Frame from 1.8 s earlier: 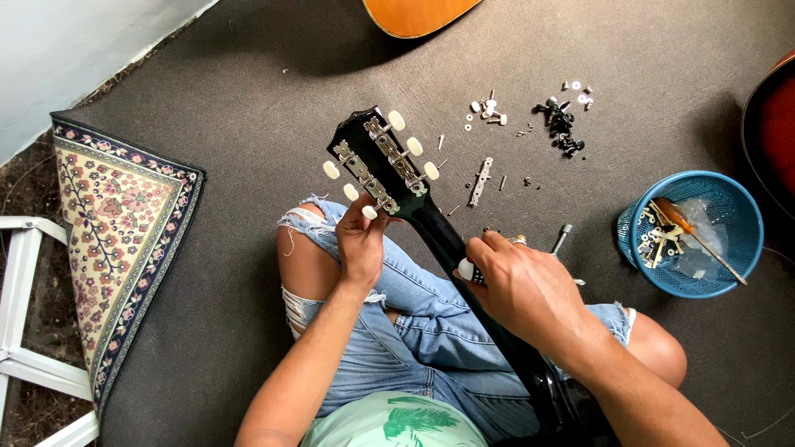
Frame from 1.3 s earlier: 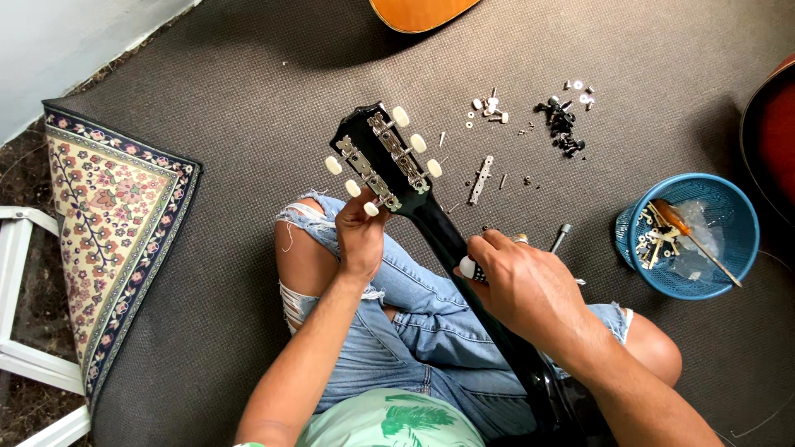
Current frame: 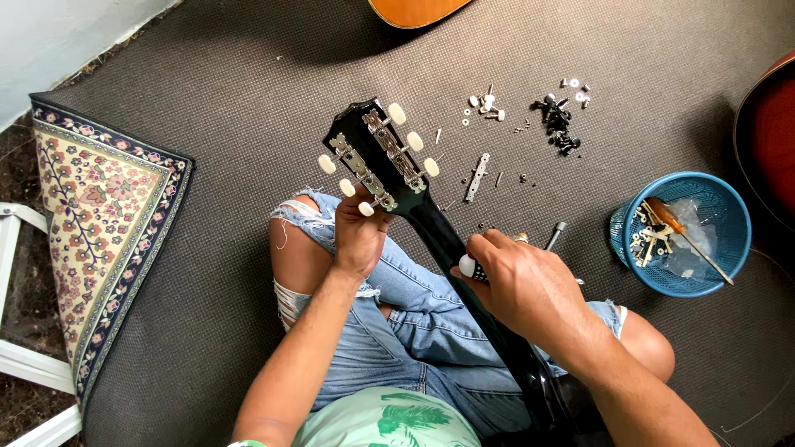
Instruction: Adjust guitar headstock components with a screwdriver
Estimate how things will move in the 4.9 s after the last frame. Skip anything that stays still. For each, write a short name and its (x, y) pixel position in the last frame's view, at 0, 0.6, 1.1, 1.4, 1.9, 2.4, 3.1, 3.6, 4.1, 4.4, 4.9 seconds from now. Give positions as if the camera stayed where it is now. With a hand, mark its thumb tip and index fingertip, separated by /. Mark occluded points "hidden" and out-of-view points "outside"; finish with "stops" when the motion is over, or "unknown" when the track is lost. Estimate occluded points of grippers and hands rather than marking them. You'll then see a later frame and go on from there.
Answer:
stars-and-stripes screwdriver with white cap: (475, 268) (475, 267) (475, 265) (475, 266) (475, 265) (477, 261) (478, 262) (407, 280) (447, 254) (557, 152) (526, 179)
tuning peg with cream button: (366, 209) (367, 208) (368, 207) (368, 206) (367, 207) (367, 210) (370, 223) (372, 225) (365, 224) stops
left hand: (389, 203)/(384, 191) (399, 206)/(390, 180) (395, 209)/(389, 196) (388, 198)/(390, 193) (388, 205)/(387, 203) (379, 214)/(388, 203) (411, 219)/(387, 195) (408, 212)/(390, 196) (404, 206)/(382, 193) (400, 205)/(379, 190) (398, 208)/(378, 197)
right hand: (466, 283)/(476, 263) (467, 282)/(476, 259) (468, 281)/(476, 259) (465, 280)/(475, 258) (466, 279)/(477, 257) (465, 274)/(480, 255) (464, 276)/(479, 254) (410, 287)/(402, 260) (429, 256)/(426, 235) (543, 164)/(552, 165) (516, 190)/(526, 188)

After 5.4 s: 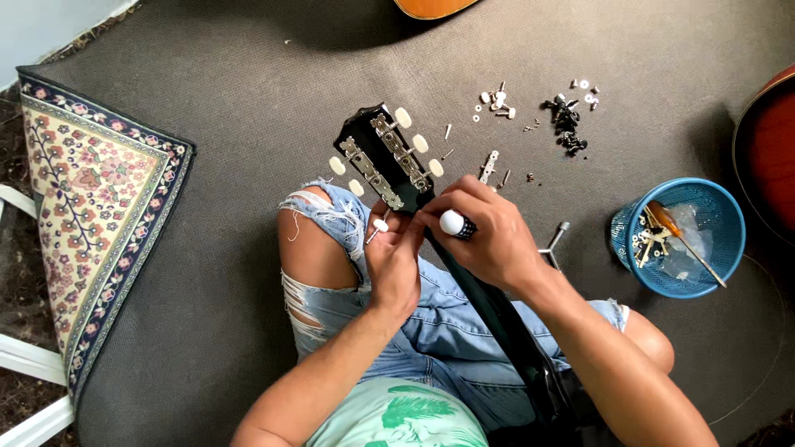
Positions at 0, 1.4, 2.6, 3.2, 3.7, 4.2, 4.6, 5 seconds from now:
stars-and-stripes screwdriver with white cap: (460, 226) (459, 179) stops
tuning peg with cream button: (379, 227) hidden hidden (379, 222) (385, 213) (386, 209) stops
left hand: (424, 214)/(398, 196) (411, 216)/(400, 187) (382, 228)/(361, 192) (382, 226)/(349, 191) (389, 218)/(344, 181) (391, 216)/(347, 184) (397, 209)/(355, 182) (397, 205)/(367, 201)
right hand: (425, 222)/(425, 212) (417, 200)/(437, 185) stops

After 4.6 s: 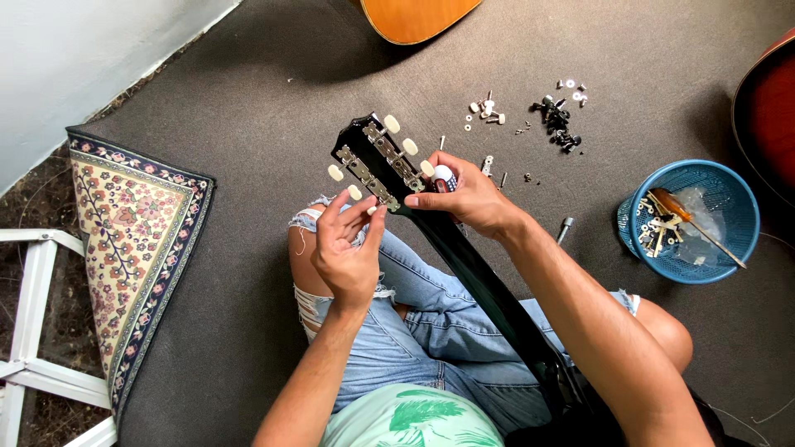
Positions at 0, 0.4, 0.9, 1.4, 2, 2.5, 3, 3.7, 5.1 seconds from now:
stars-and-stripes screwdriver with white cap: (445, 181) (445, 180) (447, 181) (445, 184) (444, 185) (445, 185) (445, 184) (447, 182) (472, 216)
left hand: (384, 211)/(343, 189) (385, 208)/(356, 206) (382, 208)/(368, 205) (384, 208)/(367, 207) (379, 206)/(385, 221) (378, 208)/(381, 211) (395, 215)/(389, 202) (394, 214)/(392, 198) (394, 213)/(394, 210)
right hand: (408, 204)/(422, 185) (408, 204)/(424, 184) (410, 203)/(425, 182) (408, 204)/(424, 184) (406, 206)/(422, 186) (406, 205)/(422, 186) (408, 204)/(423, 185) (412, 204)/(430, 181) (440, 236)/(452, 220)

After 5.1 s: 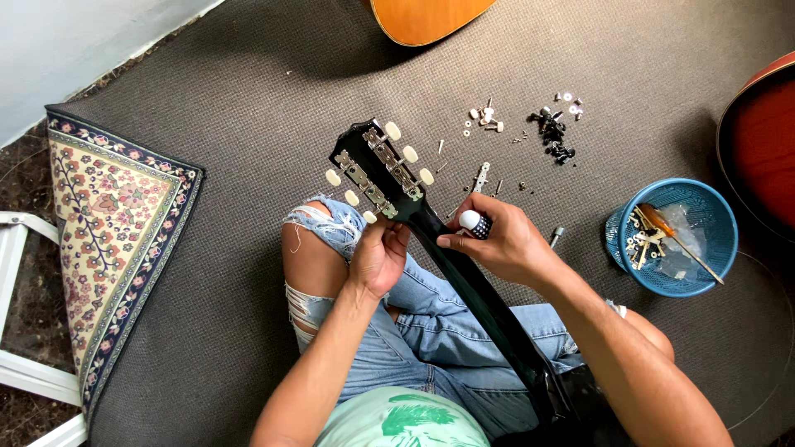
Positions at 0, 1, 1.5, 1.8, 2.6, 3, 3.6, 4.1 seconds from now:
stars-and-stripes screwdriver with white cap: (476, 225) (516, 185) (548, 177) (531, 180) (550, 185) (558, 257) (562, 265) (547, 216)
left hand: (392, 217)/(392, 214) (391, 224)/(383, 209) stops
right hand: (443, 243)/(455, 228) (476, 192)/(491, 194) (538, 186)/(541, 181) (519, 188)/(527, 182) (517, 188)/(515, 175) (502, 246)/(509, 238) (505, 250)/(509, 245) (502, 213)/(499, 202)

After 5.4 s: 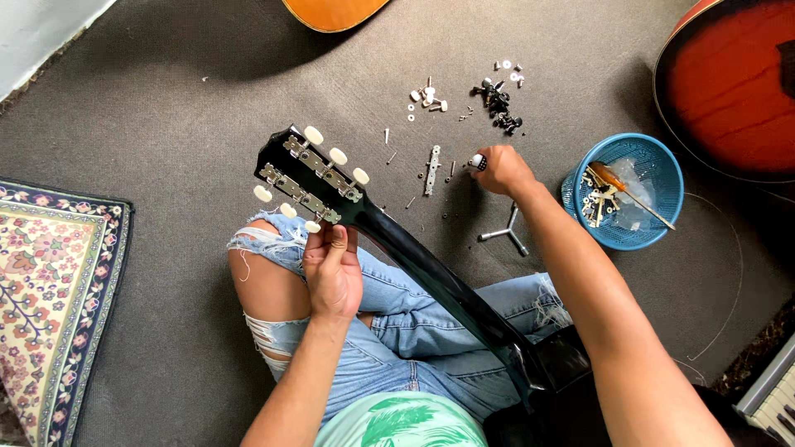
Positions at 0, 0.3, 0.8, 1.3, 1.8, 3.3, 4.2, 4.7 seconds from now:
stars-and-stripes screwdriver with white cap: (478, 163) (466, 159) (468, 158) (479, 167) (470, 160) (472, 240) (383, 266) (355, 258)
small metal tuner gear: hidden hidden hidden hidden hidden (431, 227) (338, 244) (315, 234)
right hand: (476, 174)/(477, 168) (463, 166)/(468, 160) (465, 169)/(470, 163) (473, 182)/(477, 174) (458, 172)/(465, 165) (440, 232)/(431, 213) (348, 249)/(336, 253) (329, 240)/(322, 248)

